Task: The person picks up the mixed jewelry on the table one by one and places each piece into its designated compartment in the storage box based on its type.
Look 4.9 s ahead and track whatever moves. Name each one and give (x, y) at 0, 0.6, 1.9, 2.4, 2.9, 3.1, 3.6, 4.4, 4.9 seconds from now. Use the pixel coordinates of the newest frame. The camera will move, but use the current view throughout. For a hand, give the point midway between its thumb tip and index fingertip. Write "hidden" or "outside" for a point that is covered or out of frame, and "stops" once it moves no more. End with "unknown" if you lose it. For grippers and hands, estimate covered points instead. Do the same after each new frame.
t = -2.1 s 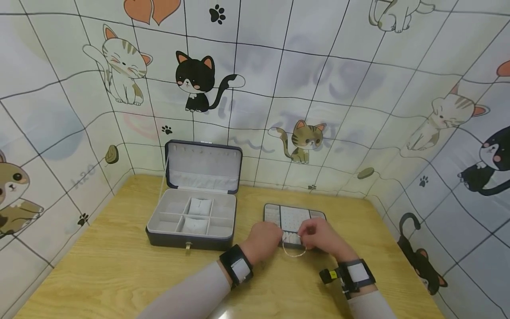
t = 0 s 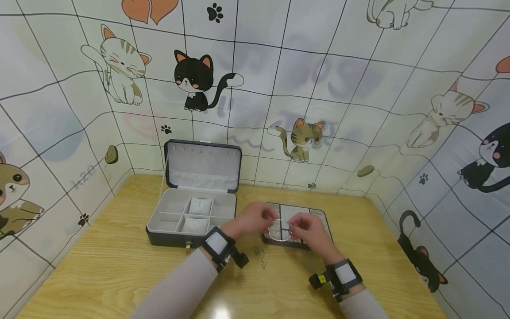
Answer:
silver bangle bracelet: (279, 231) (269, 220) (228, 205) (224, 205) (224, 207) (223, 211) stops
left hand: (278, 222) (266, 211) (226, 197) (221, 197) (220, 200) stops
right hand: (292, 226) (289, 229) (243, 225) (235, 229) stops

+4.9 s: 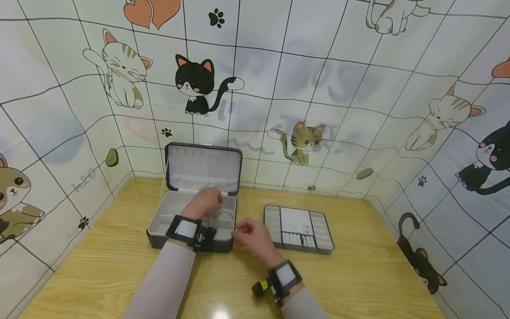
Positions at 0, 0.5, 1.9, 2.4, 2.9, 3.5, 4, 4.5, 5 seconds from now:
thin chain necklace: hidden (259, 256) (259, 256) (256, 255) (261, 252) (265, 250) (270, 247) (268, 244) (266, 242)
left hand: (223, 204) (228, 201) (232, 201) (235, 203) (239, 205) (252, 216) (257, 221) stops
right hand: (237, 231) (250, 230) (269, 266) (268, 264) (277, 249) (284, 230) (286, 221) (277, 221) (275, 219)

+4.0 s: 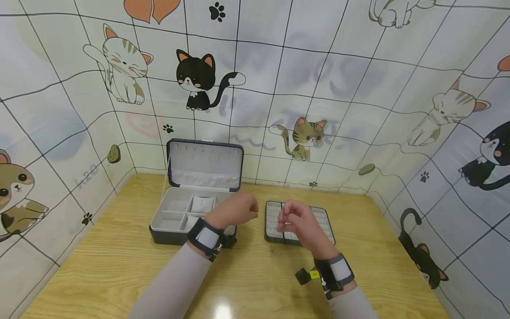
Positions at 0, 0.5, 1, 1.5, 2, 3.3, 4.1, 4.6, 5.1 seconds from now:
thin chain necklace: (272, 243) (270, 240) (268, 237) (267, 239) (268, 230) (254, 196) (238, 172) (227, 165) (225, 163)
left hand: (258, 217) (260, 216) (258, 214) (248, 208) (228, 188) (217, 185) (216, 191) (214, 200) (214, 202)
right hand: (287, 217) (279, 217) (276, 215) (276, 214) (277, 204) (261, 171) (243, 147) (234, 137) (234, 136)

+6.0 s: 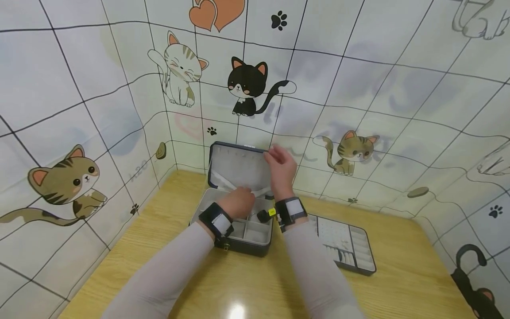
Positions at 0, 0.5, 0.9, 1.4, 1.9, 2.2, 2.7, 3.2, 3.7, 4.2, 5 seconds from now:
left hand: (250, 207) (251, 205) (250, 204) (250, 203) (250, 199) (249, 198) (253, 195) (265, 194) (297, 205) (316, 220) (314, 228)
right hand: (273, 150) (268, 159) (267, 159) (269, 162) (281, 170) (289, 186) (299, 198) (316, 202) (343, 202) (371, 213) (378, 233)

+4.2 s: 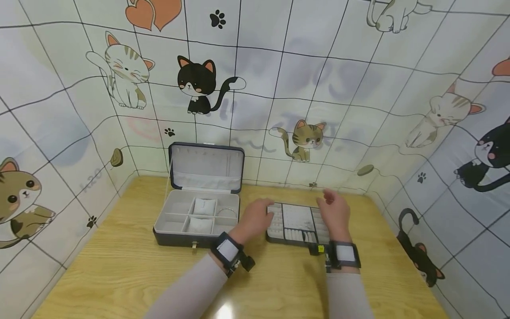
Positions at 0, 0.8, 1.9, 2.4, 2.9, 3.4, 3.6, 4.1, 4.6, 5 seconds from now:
gray divided jewelry tray: (300, 225) (300, 225) (299, 224) (299, 224) (299, 223) (302, 218) (302, 214) (301, 212) (298, 208) (294, 206)
left hand: (276, 207) (276, 215) (272, 229) (271, 228) (271, 222) (272, 214) (271, 211) (270, 207) (268, 202) (261, 201)
right hand: (325, 194) (334, 212) (329, 227) (332, 228) (334, 225) (337, 219) (336, 216) (335, 212) (331, 209) (326, 207)

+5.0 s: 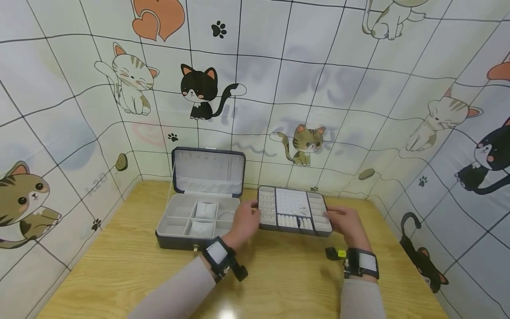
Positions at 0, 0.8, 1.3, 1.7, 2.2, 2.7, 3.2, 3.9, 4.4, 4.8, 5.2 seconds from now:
gray divided jewelry tray: (294, 210) (279, 206) (271, 207) (267, 206) (261, 205) (254, 207) (252, 205) (247, 204) (241, 203) (236, 203) (229, 203)
left hand: (261, 204) (246, 202) (237, 202) (232, 200) (227, 201) (222, 202) (217, 201) (213, 199) (208, 198) (203, 198) (197, 198)
right hand: (327, 210) (313, 205) (306, 205) (302, 204) (296, 204) (291, 206) (290, 202) (286, 202) (281, 201) (276, 202) (269, 202)

